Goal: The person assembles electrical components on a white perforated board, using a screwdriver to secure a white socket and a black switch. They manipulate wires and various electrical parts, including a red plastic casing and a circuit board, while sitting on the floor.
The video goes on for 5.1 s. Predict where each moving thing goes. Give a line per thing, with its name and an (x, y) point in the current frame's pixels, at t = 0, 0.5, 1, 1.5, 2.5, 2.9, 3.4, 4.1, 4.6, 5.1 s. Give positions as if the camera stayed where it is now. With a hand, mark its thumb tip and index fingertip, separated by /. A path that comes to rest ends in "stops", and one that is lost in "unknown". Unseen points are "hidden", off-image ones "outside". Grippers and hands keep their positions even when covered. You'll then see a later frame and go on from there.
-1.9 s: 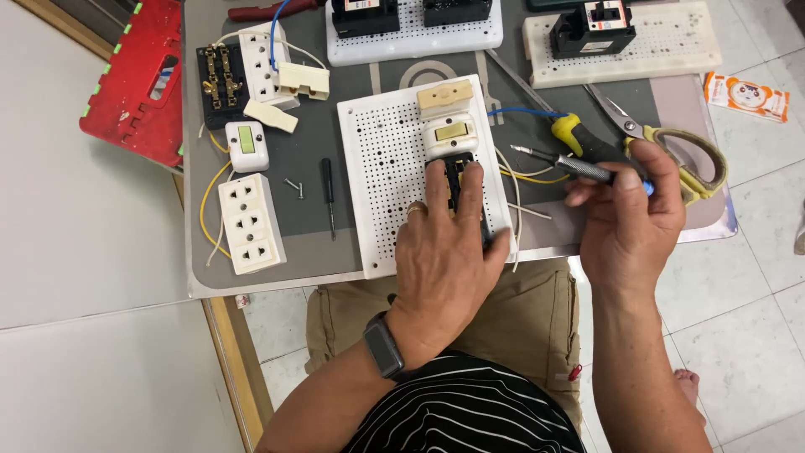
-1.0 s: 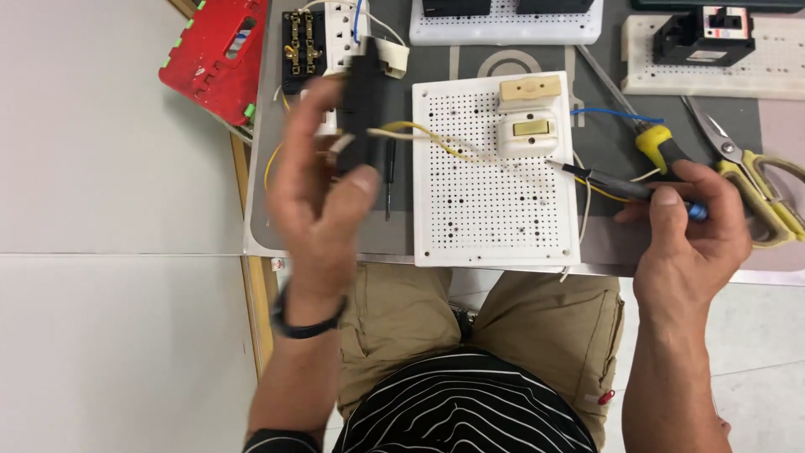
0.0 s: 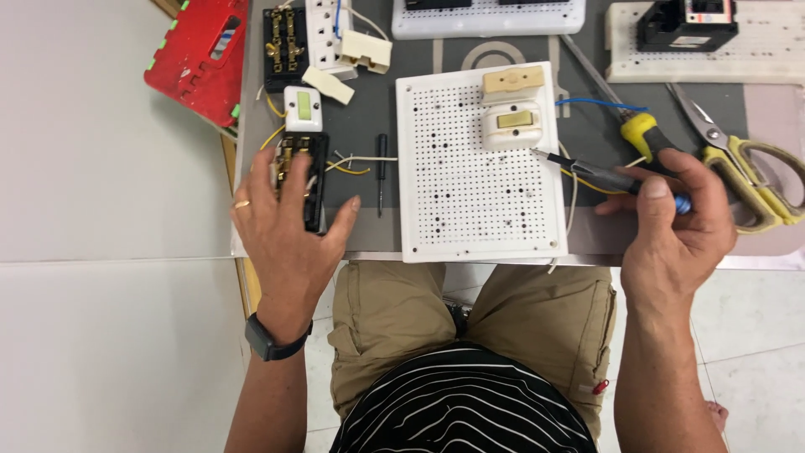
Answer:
black screwdriver with blue cap: (614, 177) (662, 183) (593, 119) (537, 117) (536, 106) (542, 106) (537, 118) (539, 103) (531, 117) (547, 100)
left hand: (352, 197)/(307, 160) (485, 208)/(473, 164) (514, 152)/(505, 103) (521, 164)/(514, 114) (515, 154)/(505, 136) (518, 165)/(518, 112) (516, 162)/(511, 118) (514, 159)/(513, 117) (516, 160)/(517, 112) (516, 162)/(515, 111)
right hand: (659, 178)/(664, 156) (724, 165)/(743, 137) (628, 85)/(639, 49) (537, 59)/(526, 28) (491, 60)/(505, 23) (529, 94)/(524, 57) (523, 84)/(547, 62) (506, 78)/(523, 58) (544, 90)/(513, 58) (487, 97)/(554, 56)

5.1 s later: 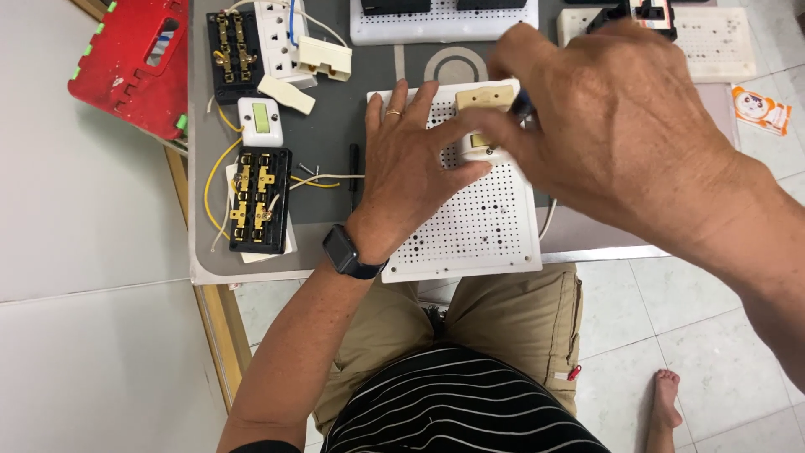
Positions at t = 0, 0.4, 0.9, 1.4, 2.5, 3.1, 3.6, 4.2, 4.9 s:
black screwdriver with blue cap: (519, 111) (505, 124) (508, 124) (528, 102) (520, 106) (507, 128) (527, 104) (518, 121) (524, 116)
right hand: (460, 109)/(523, 68) (486, 77)/(504, 64) (526, 93)/(489, 54) (484, 99)/(508, 55) (468, 105)/(496, 55) (522, 98)/(492, 66) (512, 94)/(507, 52) (532, 76)/(509, 61) (537, 84)/(517, 54)

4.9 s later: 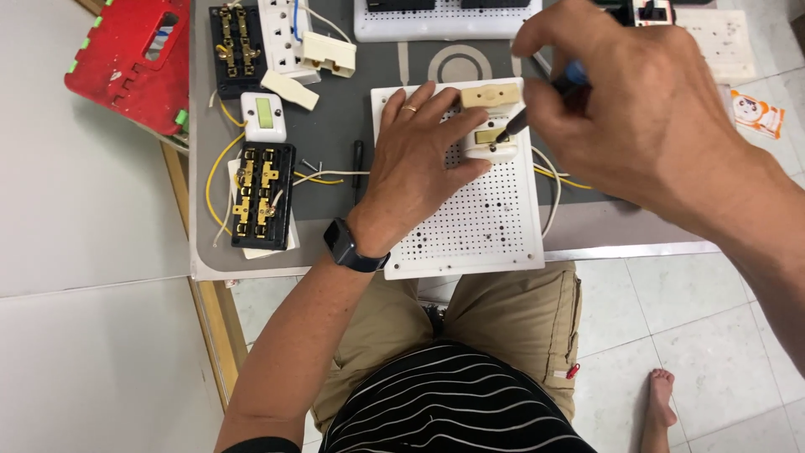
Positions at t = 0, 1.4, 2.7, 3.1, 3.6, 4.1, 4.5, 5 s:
black screwdriver with blue cap: (531, 112) (513, 98) (515, 94) (511, 93) (520, 80) (512, 98) (519, 90) (535, 77)
right hand: (545, 80)/(524, 50) (518, 43)/(512, 61) (518, 46)/(517, 40) (525, 58)/(504, 38) (510, 67)/(506, 37) (506, 60)/(504, 35) (546, 63)/(511, 31) (512, 55)/(513, 33)

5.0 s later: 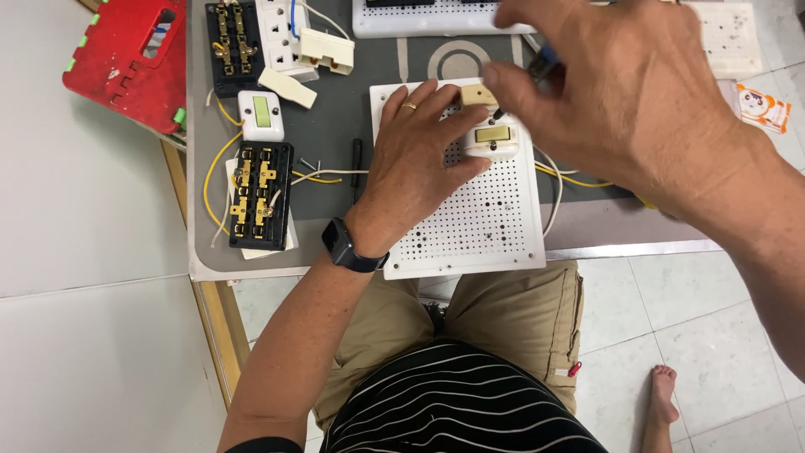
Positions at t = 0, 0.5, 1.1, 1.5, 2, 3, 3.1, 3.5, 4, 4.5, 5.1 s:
black screwdriver with blue cap: (535, 73) (516, 91) (531, 69) (521, 79) (509, 92) (510, 91) (510, 90) (541, 89) (603, 141) (573, 167) (565, 173)
white switch with yellowish rocker: (492, 135) (492, 135) (492, 135) (492, 135) (492, 135) (492, 135) (492, 135) (493, 138) (483, 121) (470, 82) (303, 83)
left hand: (486, 166)/(485, 113) (485, 166)/(485, 114) (484, 165)/(484, 113) (485, 166)/(483, 114) (484, 165)/(484, 116) (486, 167)/(486, 114) (485, 165)/(484, 114) (487, 169)/(479, 119) (485, 149)/(471, 103) (471, 106)/(463, 53) (324, 101)/(293, 73)
right hand: (511, 50)/(511, 28) (531, 48)/(503, 25) (516, 38)/(501, 4) unknown

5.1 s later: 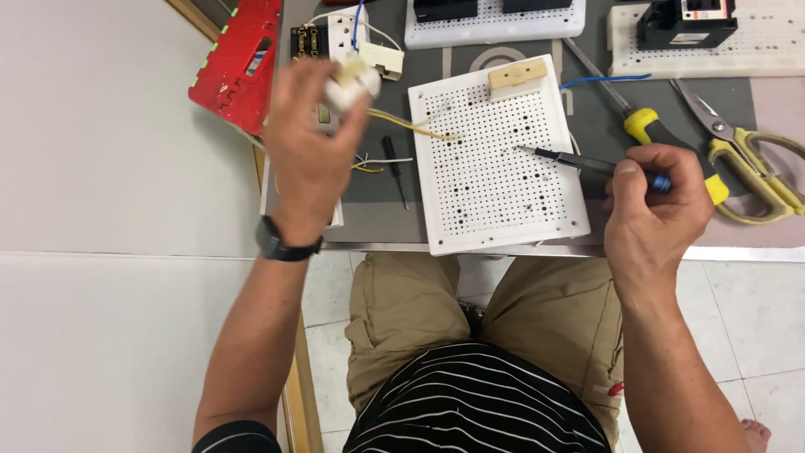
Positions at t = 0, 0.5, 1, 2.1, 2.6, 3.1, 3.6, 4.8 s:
black screwdriver with blue cap: (594, 165) (592, 166) (594, 166) (607, 155) (606, 61) (547, 65) hidden (533, 66)
white switch with yellowish rocker: (352, 82) (368, 120) (357, 118) stops
beige fuse cover: (517, 74) (517, 74) (534, 76) hidden (372, 140) stops
white perforated board: (498, 156) (498, 156) (498, 156) (498, 156) (501, 173) (506, 173) (503, 179) (504, 181)
left hand: (363, 92)/(338, 68) (385, 117)/(369, 124) (543, 89)/(523, 91) (443, 134)/(448, 94) (524, 118)/(524, 80) (528, 119)/(528, 85) (524, 119)/(533, 88) (521, 124)/(519, 94)
right hand: (632, 164)/(632, 162) (634, 161)/(633, 152) (638, 155)/(632, 153) (662, 141)/(670, 123) (643, 17)/outside (571, 39)/(555, 23) (514, 10)/(481, 13) (538, 9)/(536, 5)

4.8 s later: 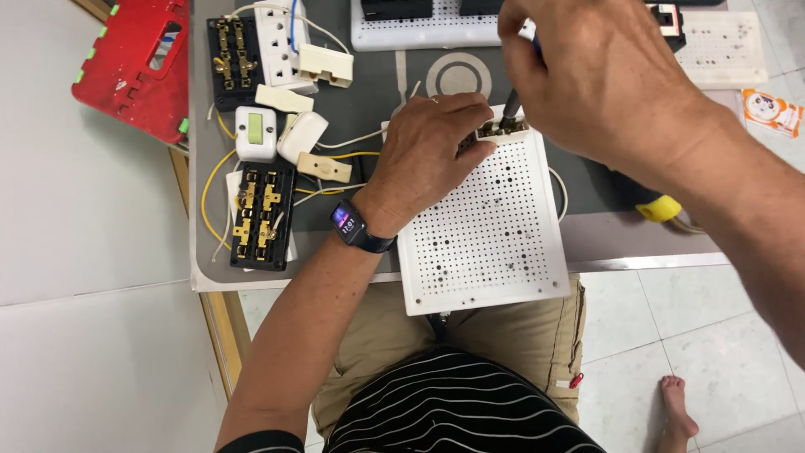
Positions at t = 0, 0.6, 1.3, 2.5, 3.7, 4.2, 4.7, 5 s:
black screwdriver with blue cap: (516, 96) hidden hidden (529, 86) (505, 116) (524, 84) (530, 77) (539, 82)
right hand: (522, 33)/(518, 27) (507, 61)/(503, 39) (500, 67)/(490, 48) (501, 65)/(524, 24) (518, 76)/(483, 52) (511, 72)/(501, 40) (504, 51)/(506, 46) (526, 66)/(510, 45)

